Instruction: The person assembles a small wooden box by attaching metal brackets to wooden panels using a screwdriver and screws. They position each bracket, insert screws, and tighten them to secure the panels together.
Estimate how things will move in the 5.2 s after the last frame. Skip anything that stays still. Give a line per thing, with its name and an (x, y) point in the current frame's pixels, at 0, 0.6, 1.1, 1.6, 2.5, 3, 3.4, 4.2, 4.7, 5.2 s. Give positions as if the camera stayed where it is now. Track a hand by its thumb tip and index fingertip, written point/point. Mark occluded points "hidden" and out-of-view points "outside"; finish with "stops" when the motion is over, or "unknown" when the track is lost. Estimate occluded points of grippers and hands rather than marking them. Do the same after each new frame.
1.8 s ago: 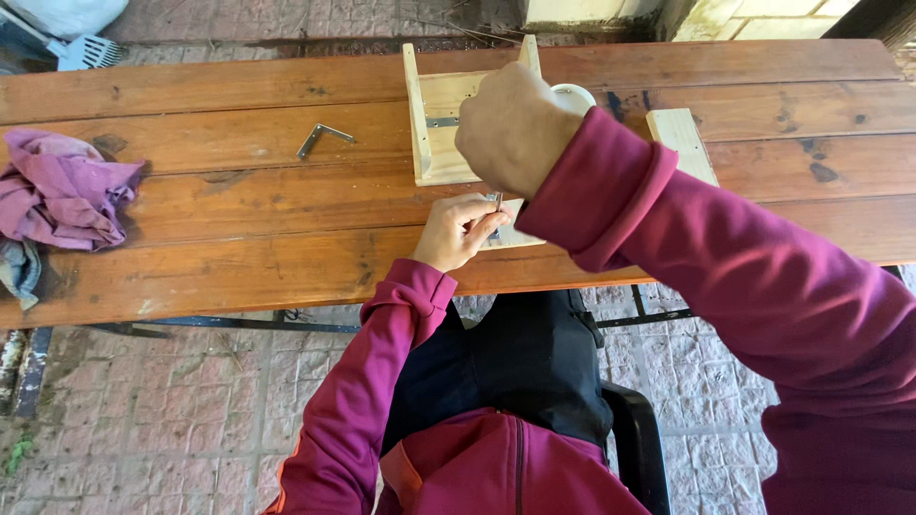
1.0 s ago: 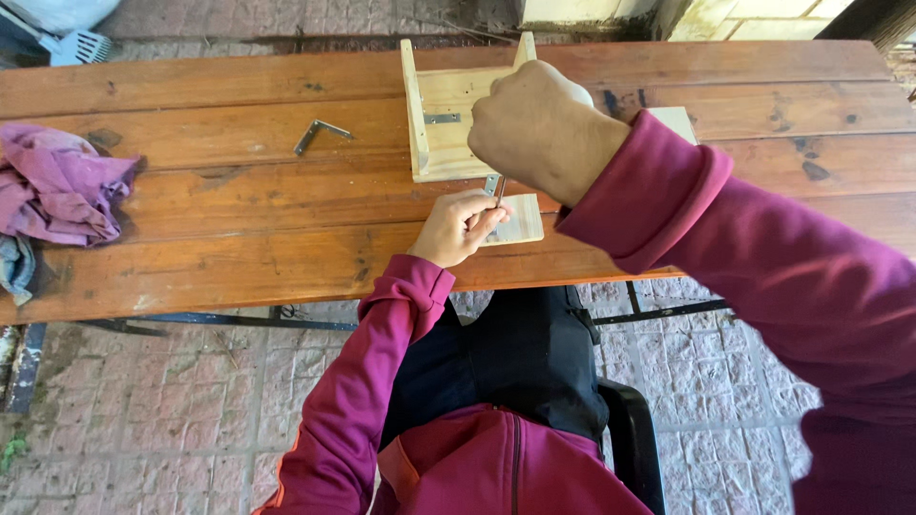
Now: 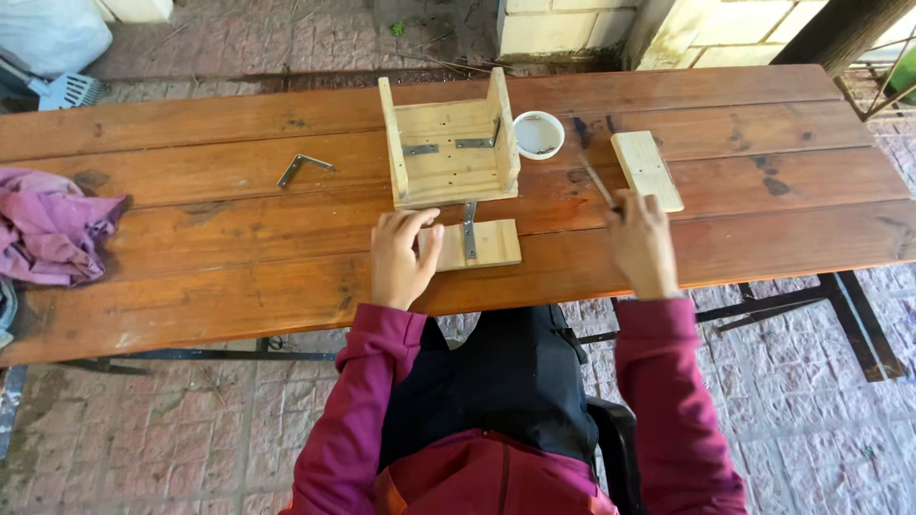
small wooden panel with metal bracket: (469, 245) (469, 245) (469, 245) (469, 245) (449, 234) (422, 213) (406, 201) (379, 173) (376, 178) (373, 178)
partly assembled wooden box: (451, 147) (451, 147) (451, 147) (451, 147) (446, 148) (445, 155) (441, 153) (436, 177) stops
left hand: (437, 227)/(438, 213) (438, 226)/(442, 216) (438, 229)/(442, 220) (451, 289)/(430, 223) (411, 243)/(400, 221) (366, 192)/(361, 194) (356, 172)/(359, 184) (346, 126)/(348, 148) (354, 131)/(351, 136) (377, 161)/(354, 138)
right hand: (610, 211)/(610, 198) (526, 155)/(522, 148) (517, 151)/(520, 147) (528, 144)/(513, 110) (481, 171)/(511, 107) (473, 186)/(487, 139) (498, 120)/(519, 89) (503, 163)/(485, 192) (492, 169)/(478, 195) (492, 167)/(476, 203)

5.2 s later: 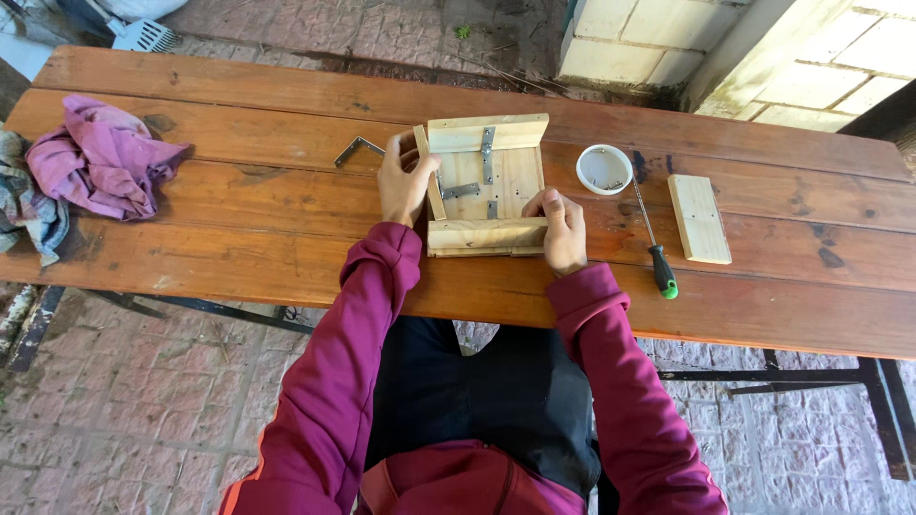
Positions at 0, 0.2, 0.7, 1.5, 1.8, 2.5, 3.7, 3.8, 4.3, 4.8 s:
left hand: (438, 159)/(420, 132) (441, 160)/(422, 131) (443, 146)/(427, 131) (450, 139)/(438, 123) (451, 133)/(440, 108) (460, 142)/(434, 102) (455, 146)/(446, 100) (451, 149)/(444, 102) (446, 148)/(443, 98) (448, 145)/(437, 97)
right hand: (553, 187)/(528, 219) (552, 190)/(531, 223) (547, 191)/(530, 224) (534, 211)/(526, 225) (516, 182)/(511, 179) (494, 202)/(486, 191) (526, 175)/(514, 169) (578, 145)/(573, 144) (599, 154)/(607, 154) (600, 143)/(606, 148)

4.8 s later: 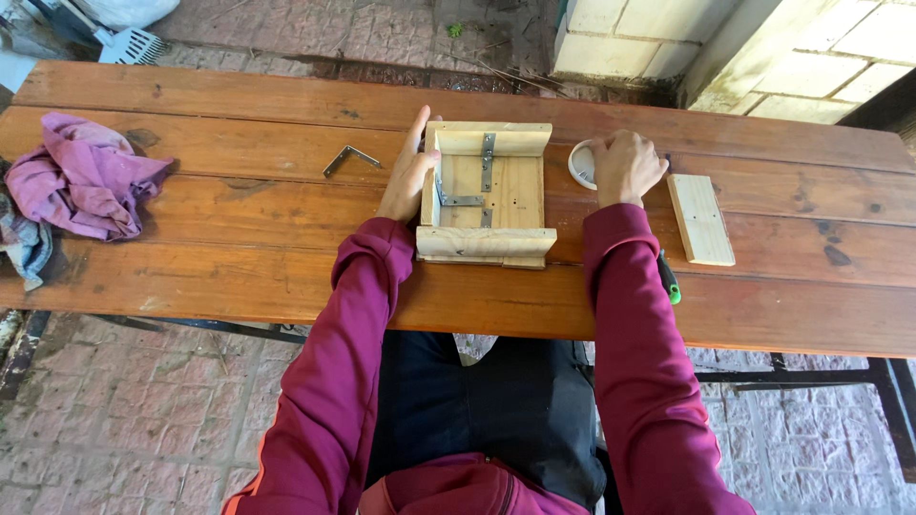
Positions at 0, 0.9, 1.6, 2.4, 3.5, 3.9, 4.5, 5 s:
left hand: (439, 154)/(427, 104) (438, 150)/(429, 107) (444, 147)/(428, 108) (447, 145)/(432, 110) (443, 145)/(431, 112) (442, 144)/(431, 112) (442, 144)/(431, 112) (438, 134)/(431, 97)
right hand: (597, 144)/(602, 149) (517, 173)/(514, 161) (472, 201)/(473, 199) (474, 194)/(473, 191) (474, 198)/(473, 186) (473, 200)/(479, 194) stops

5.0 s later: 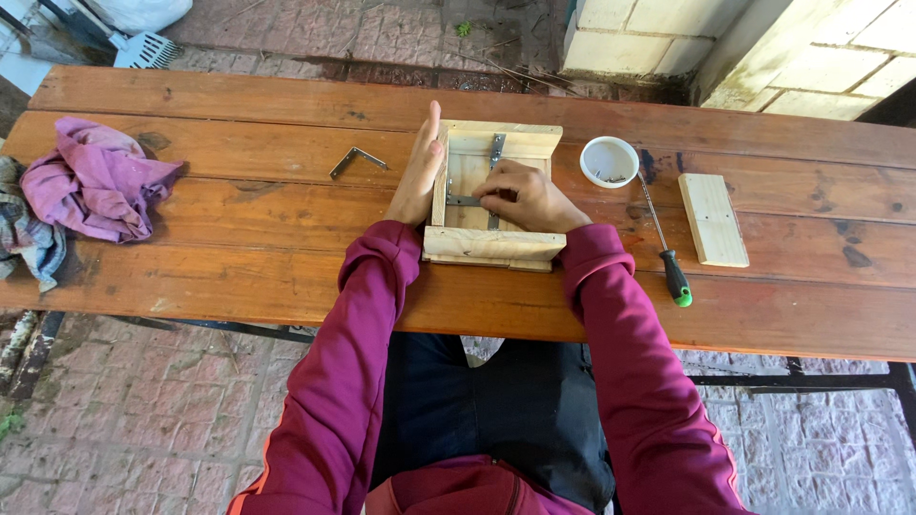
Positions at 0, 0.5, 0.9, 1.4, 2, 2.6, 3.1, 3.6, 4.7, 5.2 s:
screwdriver with black and green handle: (664, 243) (664, 243) (664, 243) (664, 243) (682, 243) (534, 181) (516, 172) (473, 143) (470, 151) (467, 176)
left hand: (439, 135)/(434, 97) (444, 144)/(443, 100) (455, 154)/(451, 115) (453, 151)/(445, 108) (446, 162)/(436, 108) stops
right hand: (480, 199)/(479, 194) (475, 201)/(477, 193) (479, 197)/(480, 193) (519, 180)/(521, 162) (692, 280)/(706, 253) (563, 189)/(559, 175) (569, 166)/(551, 166) (490, 136)/(477, 130) (481, 117)/(476, 115) (461, 152)/(485, 100)

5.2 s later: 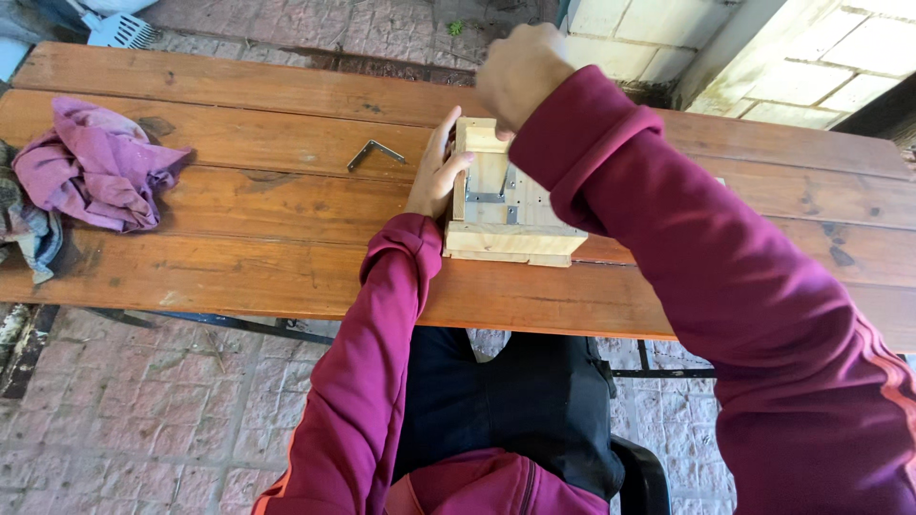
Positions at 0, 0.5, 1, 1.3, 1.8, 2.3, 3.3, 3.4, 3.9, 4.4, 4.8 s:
screwdriver with black and green handle: (507, 169) (621, 132) (670, 220) (670, 221) (668, 223) (667, 225) (667, 225) (667, 225) (667, 225) (672, 224) (675, 223)
left hand: (468, 155)/(459, 107) (471, 154)/(462, 108) (482, 150)/(468, 106) (482, 148)/(469, 106) (478, 146)/(463, 106) (473, 146)/(458, 108) (471, 145)/(458, 108) (471, 145)/(458, 108) (474, 145)/(461, 109) (474, 144)/(459, 108) (474, 137)/(460, 106)
right hand: (496, 147)/(519, 96) (612, 131)/(630, 141) (655, 225)/(675, 229) (620, 163)/(615, 161) (618, 177)/(622, 168) (501, 170)/(496, 169) (473, 200)/(477, 193) (473, 203)/(476, 186) (484, 205)/(480, 191) (603, 168)/(620, 152) (681, 258)/(694, 242)

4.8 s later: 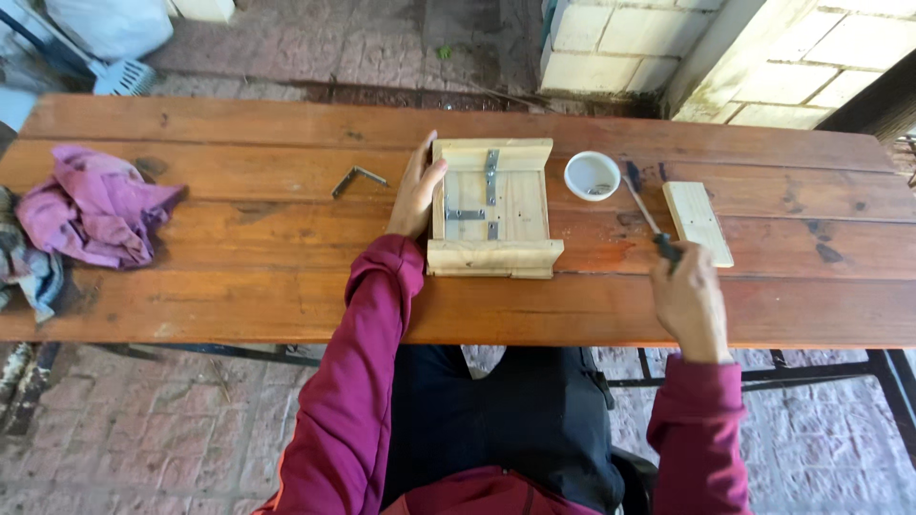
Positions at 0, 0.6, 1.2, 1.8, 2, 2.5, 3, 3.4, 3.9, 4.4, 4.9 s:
screwdriver with black and green handle: (655, 230) (532, 191) (518, 186) (463, 182) (461, 172) (467, 170) (458, 179) (468, 165) (474, 173) (471, 172) (456, 168)
right hand: (663, 264)/(677, 247) (551, 198)/(552, 185) (541, 190)/(537, 183) (462, 161)/(463, 140) (477, 140)/(448, 105) (463, 123)/(467, 124) (445, 131)/(445, 132) (475, 126)/(473, 123) (469, 152)/(486, 131) (464, 162)/(475, 129) (451, 154)/(441, 110)

